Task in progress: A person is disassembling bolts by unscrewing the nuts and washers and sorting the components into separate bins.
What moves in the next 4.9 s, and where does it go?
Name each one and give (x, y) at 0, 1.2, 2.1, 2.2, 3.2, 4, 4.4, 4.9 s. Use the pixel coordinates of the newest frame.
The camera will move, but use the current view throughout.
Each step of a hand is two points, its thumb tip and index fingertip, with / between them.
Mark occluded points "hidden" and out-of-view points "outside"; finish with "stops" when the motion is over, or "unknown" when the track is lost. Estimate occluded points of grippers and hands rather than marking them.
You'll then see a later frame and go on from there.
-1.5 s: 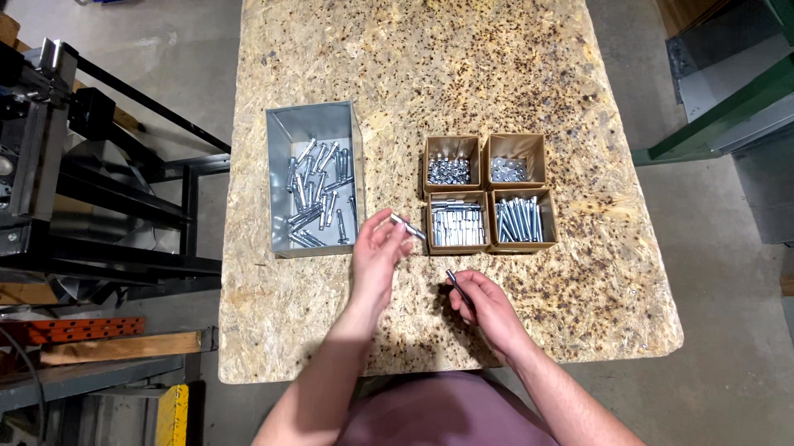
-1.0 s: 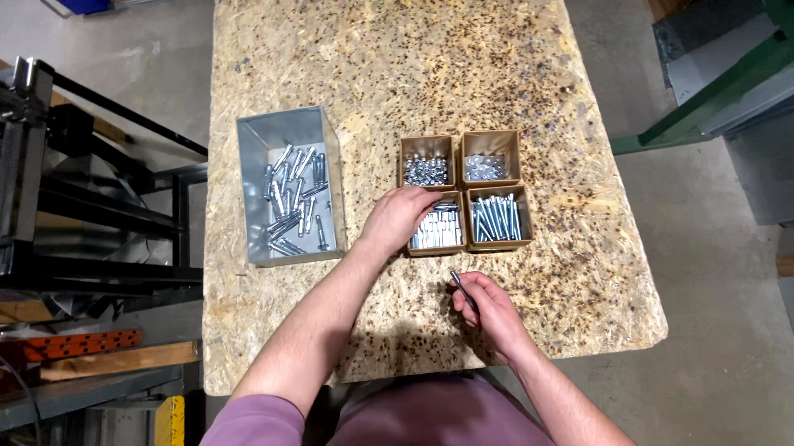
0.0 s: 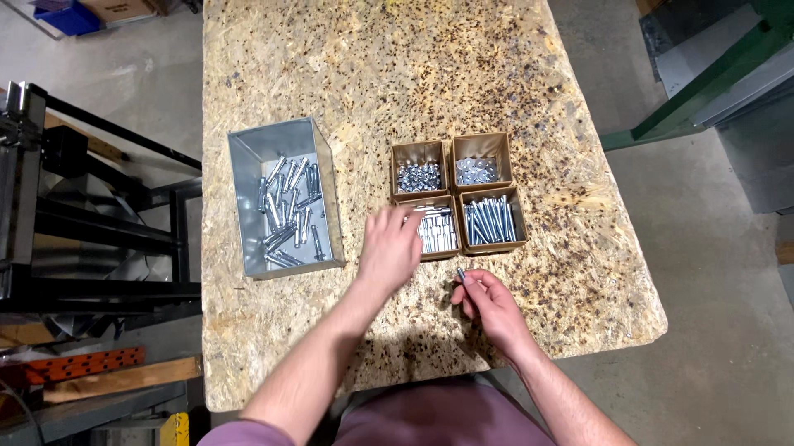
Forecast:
silver threaded bolt: (465, 284) (423, 309) (498, 212) (497, 210) hidden hidden hidden hidden
left hand: (412, 235)/(423, 214) (416, 300)/(423, 286) (391, 299)/(395, 288) (385, 300)/(389, 289) (294, 269)/(298, 256) (323, 200)/(313, 188) (302, 192)/(308, 186) (284, 267)/(294, 260)
right hand: (472, 281)/(458, 278) (428, 313)/(421, 295) (503, 217)/(498, 213) (505, 219)/(497, 206) (396, 276)/(396, 263) (352, 333)/(356, 320) (348, 340)/(354, 324) (338, 303)/(341, 287)

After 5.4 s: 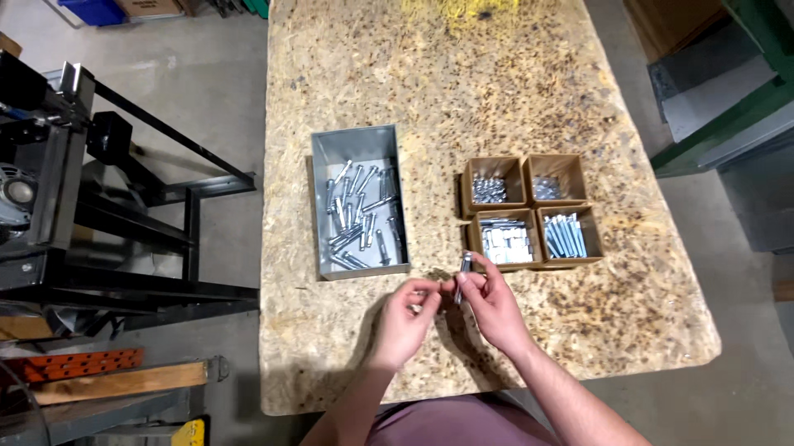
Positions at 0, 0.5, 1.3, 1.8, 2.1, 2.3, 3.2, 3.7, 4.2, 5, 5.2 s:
silver anchor bolt: (463, 276) (510, 272) (525, 270) (518, 277) (512, 278) (510, 279) (508, 287) (522, 287) stops
small silver hex nut: (468, 255) (495, 265) (499, 271) (502, 275) (497, 275) hidden hidden hidden hidden (506, 293) (498, 287)
left hand: (437, 296)/(440, 290) (488, 268)/(489, 257) (508, 263)/(507, 278) (496, 260)/(499, 286) (492, 266)/(492, 291) (493, 266)/(491, 292) (490, 268)/(481, 311) (499, 282)/(501, 303) (505, 273)/(504, 301) (501, 275)/(502, 314) (500, 277)/(503, 307)
right hand: (460, 279)/(464, 253) (494, 281)/(494, 252) (513, 281)/(515, 263) (505, 286)/(507, 268) (500, 288)/(503, 269) (496, 289)/(501, 271) (499, 298)/(500, 278) (518, 298)/(516, 279) (524, 299)/(519, 283) stops

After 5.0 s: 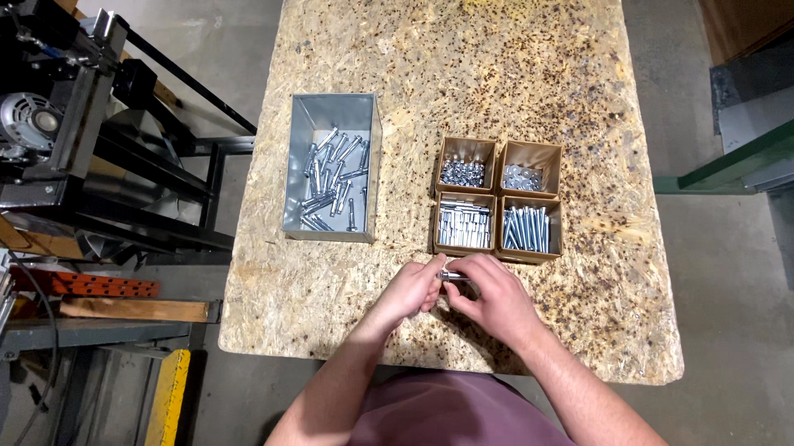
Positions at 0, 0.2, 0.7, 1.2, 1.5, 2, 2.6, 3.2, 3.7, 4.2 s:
silver anchor bolt: (454, 276) (454, 274) (472, 258) (480, 262) (501, 266) (532, 274) (520, 256) (463, 264) (461, 264) (476, 256)
small silver hex nut: (439, 274) (434, 266) (420, 249) hidden hidden hidden hidden hidden hidden hidden
small flat washer: hidden hidden (464, 251) (474, 246) (496, 249) (529, 261) (516, 246) (450, 258) (427, 242) (431, 240)
left hand: (439, 256)/(430, 293) (438, 258)/(435, 287) (415, 253)/(430, 249) (408, 222)/(413, 223) (464, 183)/(461, 176) (458, 174)/(461, 175) (485, 186)/(495, 187) (448, 256)/(448, 248) (420, 244)/(429, 232) (425, 246)/(426, 236)
right hand: (450, 285)/(450, 271) (447, 284)/(449, 270) (464, 259)/(467, 244) (483, 251)/(478, 243) (503, 254)/(497, 246) (535, 269)/(531, 257) (522, 253)/(519, 240) (449, 272)/(452, 253) (446, 269)/(452, 252) (471, 255)/(470, 244)

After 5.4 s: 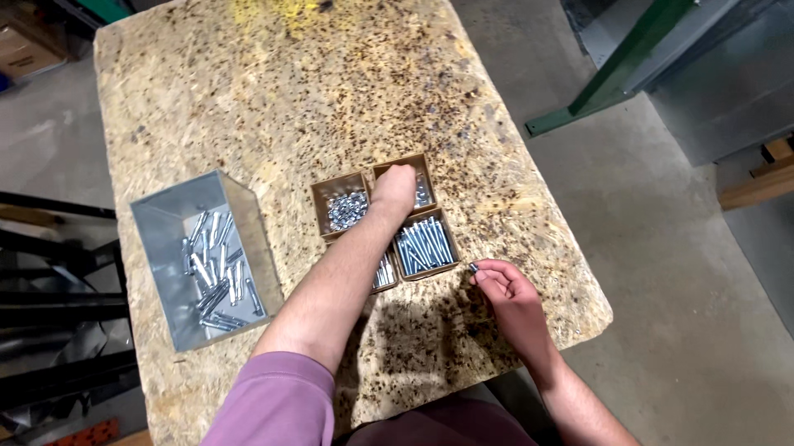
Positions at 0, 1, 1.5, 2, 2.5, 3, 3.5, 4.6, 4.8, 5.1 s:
silver anchor bolt: (478, 273) (391, 323) (357, 338) (371, 335) (407, 324) (425, 310) (414, 301) (365, 371) (394, 341) (439, 250)
silver metal sleeve: hidden (384, 332) (338, 349) (318, 336) (360, 254) (368, 242) (363, 248) (341, 264) hidden hidden
left hand: (406, 193)/(411, 196) (371, 321)/(374, 316) (332, 341)/(336, 327) (328, 333)/(330, 316) (358, 257)/(361, 244) (362, 254)/(367, 249) (357, 263)/(366, 248) (361, 348)/(360, 330) (367, 348)/(366, 332) (360, 359)/(363, 346)
right hand: (480, 274)/(476, 262) (375, 327)/(372, 309) (363, 341)/(357, 329) (385, 335)/(379, 335) (415, 325)/(401, 316) (432, 315)/(419, 303) (416, 308)/(408, 291) (372, 365)/(367, 348) (396, 344)/(395, 331) (436, 266)/(438, 245)

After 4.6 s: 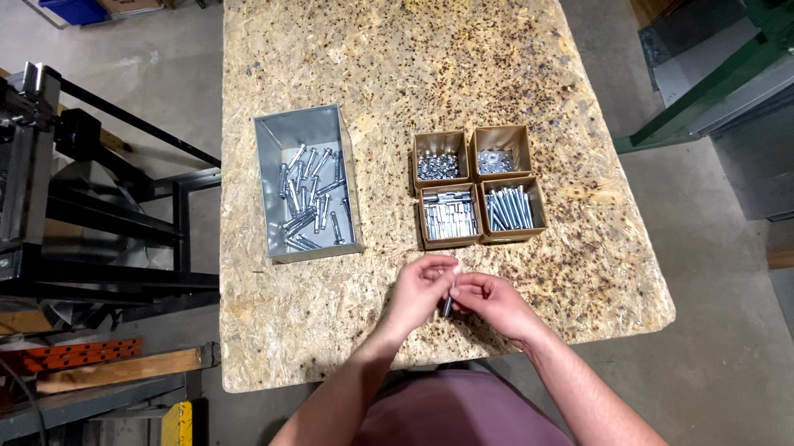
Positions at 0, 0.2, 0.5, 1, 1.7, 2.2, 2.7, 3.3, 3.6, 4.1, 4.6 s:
silver anchor bolt: (449, 299) (479, 279) (533, 208) (515, 206) hidden hidden hidden hidden hidden hidden hidden
silver bolt with sleeve and washer: hidden hidden hidden hidden hidden hidden hidden hidden (327, 156) (386, 240) (438, 248)
left hand: (452, 275)/(452, 261) (455, 278)/(452, 267) (445, 288)/(446, 279) (427, 298)/(428, 290) (357, 283)/(358, 273) (294, 237)/(309, 216) (310, 201)/(318, 185) (346, 169)/(337, 180) (333, 162)/(328, 176) (386, 263)/(388, 263) (401, 262)/(403, 250)
right hand: (457, 294)/(451, 281) (483, 280)/(478, 272) (528, 221)/(532, 203) (516, 213)/(513, 208) (430, 280)/(431, 251) (390, 279)/(396, 252) (388, 287)/(397, 268) (397, 301)/(402, 285) (402, 296)/(408, 281) (405, 245)/(401, 241) (443, 250)/(440, 241)

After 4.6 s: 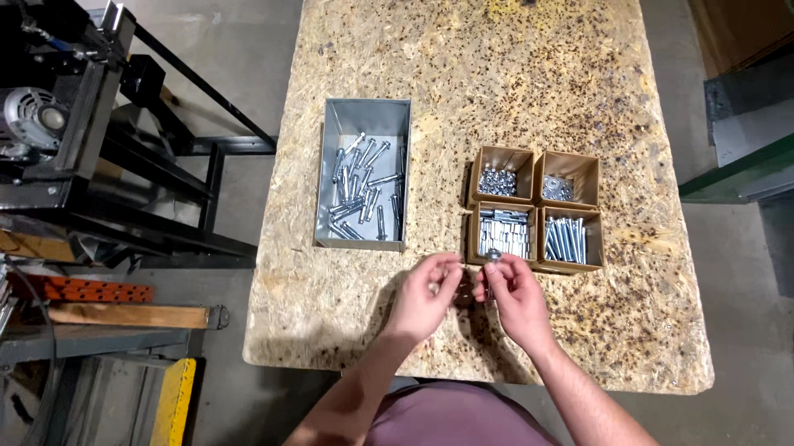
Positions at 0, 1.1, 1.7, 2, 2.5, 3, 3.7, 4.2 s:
silver bolt with sleeve and washer: (491, 266) (504, 265) (475, 266) (467, 265) (459, 260) (458, 259) (474, 261) (487, 261)
small silver hex nut: (494, 255) (489, 256) (465, 259) (454, 260) (447, 255) (447, 254) (462, 258) (476, 257)
left hand: (457, 274)/(460, 262) (474, 261)/(480, 252) (460, 263)/(452, 277) (451, 245)/(451, 264) (440, 231)/(455, 239) (440, 236)/(456, 239) (453, 247)/(465, 245) (472, 258)/(472, 255)
right hand: (497, 270)/(493, 259) (484, 270)/(492, 244) (465, 273)/(465, 256) (457, 272)/(462, 255) (449, 269)/(453, 251) (450, 268)/(453, 250) (464, 271)/(466, 254) (479, 272)/(481, 255)

